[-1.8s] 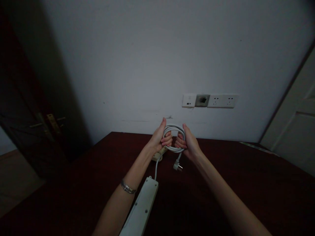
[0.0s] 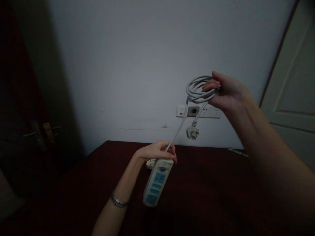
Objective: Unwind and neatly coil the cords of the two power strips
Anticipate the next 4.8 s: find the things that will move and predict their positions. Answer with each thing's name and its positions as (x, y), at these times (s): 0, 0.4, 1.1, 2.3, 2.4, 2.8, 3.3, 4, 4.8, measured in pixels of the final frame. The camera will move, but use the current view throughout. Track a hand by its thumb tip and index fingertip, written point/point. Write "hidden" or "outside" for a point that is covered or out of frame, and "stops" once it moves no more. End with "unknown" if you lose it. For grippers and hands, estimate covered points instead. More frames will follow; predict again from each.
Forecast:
large white power strip with blue sockets and grey cord: (157, 182) (152, 181) (150, 182) (169, 183) (170, 182) (160, 176) (168, 180) (167, 192) (168, 190)
left hand: (174, 159)/(174, 154) (171, 157)/(176, 156) (167, 152)/(169, 146) (175, 149)/(174, 144) (173, 146)/(173, 142) (169, 145)/(169, 140) (180, 148)/(176, 146) (179, 142)/(174, 147) (167, 130)/(164, 145)
right hand: (212, 73)/(221, 79) (201, 90)/(199, 95) (174, 143)/(173, 155) (177, 150)/(176, 148) (177, 151)/(177, 147) (176, 138)/(180, 148) (181, 133)/(182, 142) (177, 135)/(184, 146) (181, 129)/(178, 142)

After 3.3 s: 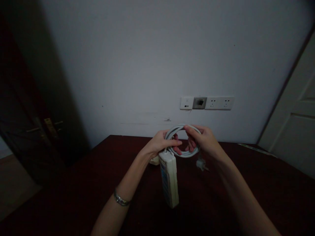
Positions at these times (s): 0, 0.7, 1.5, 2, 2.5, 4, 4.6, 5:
large white power strip with blue sockets and grey cord: (169, 179) (167, 193) (170, 191) (163, 186) (155, 170) (157, 177) stops
left hand: (183, 144)/(179, 142) (183, 137)/(176, 142) (169, 124)/(166, 140) (161, 119)/(158, 136) (153, 115)/(150, 131) (167, 120)/(164, 134) (160, 116)/(160, 130) (153, 116)/(153, 129)
right hand: (184, 127)/(186, 137) (180, 130)/(188, 142) (185, 122)/(181, 137) (186, 129)/(180, 146) (193, 130)/(183, 130) (168, 133)/(174, 128) (171, 138)/(173, 131) (171, 149)/(166, 135)

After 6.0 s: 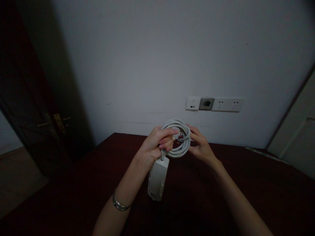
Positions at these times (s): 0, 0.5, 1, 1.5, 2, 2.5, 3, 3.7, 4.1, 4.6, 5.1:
large white power strip with blue sockets and grey cord: (158, 178) (162, 178) (161, 179) (159, 179) (164, 182) (162, 177) (177, 165) (176, 174) (174, 177) stops
left hand: (181, 132)/(167, 139) (168, 124)/(161, 131) (171, 123)/(166, 131) (172, 120)/(167, 135) (170, 118)/(165, 132) (159, 114)/(157, 128) (153, 115)/(150, 127) (161, 124)/(157, 132) (162, 128)/(161, 132) (164, 130)/(163, 136) (164, 129)/(164, 136)
right hand: (182, 144)/(178, 138) (177, 152)/(173, 141) (183, 146)/(178, 139) (182, 145)/(179, 143) (202, 141)/(184, 130) (172, 188)/(154, 166) (174, 173)/(167, 159) (165, 163)/(162, 164) (167, 152)/(160, 155) (167, 145)/(164, 148) (168, 145)/(166, 145)

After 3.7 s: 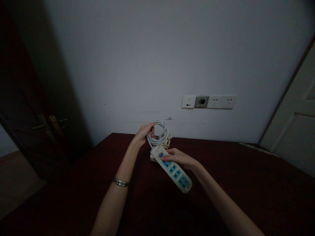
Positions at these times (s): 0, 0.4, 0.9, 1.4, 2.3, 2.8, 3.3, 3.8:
large white power strip with blue sockets and grey cord: (172, 169) (170, 173) (171, 174) (171, 173) (195, 168) (259, 182) (264, 184) (268, 185)
left hand: (157, 123)/(154, 130) (158, 126)/(157, 131) (161, 129)/(159, 134) (160, 127)/(160, 134) (176, 134)/(179, 139) (182, 140)/(185, 144) (182, 141)/(186, 147) (184, 143)/(187, 148)
right hand: (161, 160)/(159, 161) (163, 149)/(157, 152) (163, 142)/(161, 146) (164, 143)/(162, 142) (192, 139)/(190, 140) (249, 151)/(246, 154) unknown

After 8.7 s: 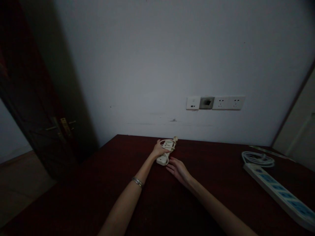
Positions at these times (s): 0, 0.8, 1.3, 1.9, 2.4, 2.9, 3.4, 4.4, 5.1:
small cream power strip with wrapped cord: (166, 151) (174, 144) (171, 143) (168, 146) (176, 152) (181, 151) (185, 151) (179, 152) (179, 154)
left hand: (170, 152)/(160, 140) (173, 139)/(163, 133) (162, 127)/(167, 130) (164, 129)/(166, 130) (169, 130)/(175, 132) (171, 130)/(173, 131) (180, 139)/(178, 137) (177, 139)/(177, 136) (180, 139)/(178, 137)
right hand: (169, 160)/(170, 158) (177, 155)/(178, 148) (182, 159)/(177, 146) (180, 162)/(174, 149) (182, 149)/(176, 142) (177, 148)/(179, 140) (180, 146)/(188, 146) (186, 142)/(188, 148) (185, 141)/(183, 144)

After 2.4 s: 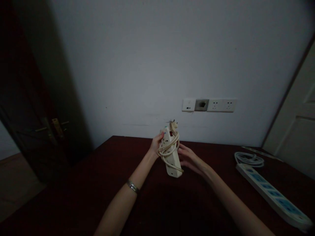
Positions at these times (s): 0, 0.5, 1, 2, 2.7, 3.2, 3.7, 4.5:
small cream power strip with wrapped cord: (171, 153) (176, 153) (180, 153) (174, 154) (175, 156) (174, 155) (175, 155) (176, 156)
left hand: (164, 131)/(170, 134) (166, 131)/(169, 133) (176, 141)/(173, 139) (172, 140)/(173, 137) (175, 140)/(173, 138) (177, 140)/(175, 140) (180, 141)/(175, 143) (175, 143)/(175, 137)
right hand: (177, 150)/(172, 143) (172, 149)/(175, 142) (176, 148)/(183, 148) (181, 144)/(183, 149) (181, 143)/(179, 145) (182, 141)/(182, 145) (183, 139)/(184, 144) (181, 141)/(186, 146)

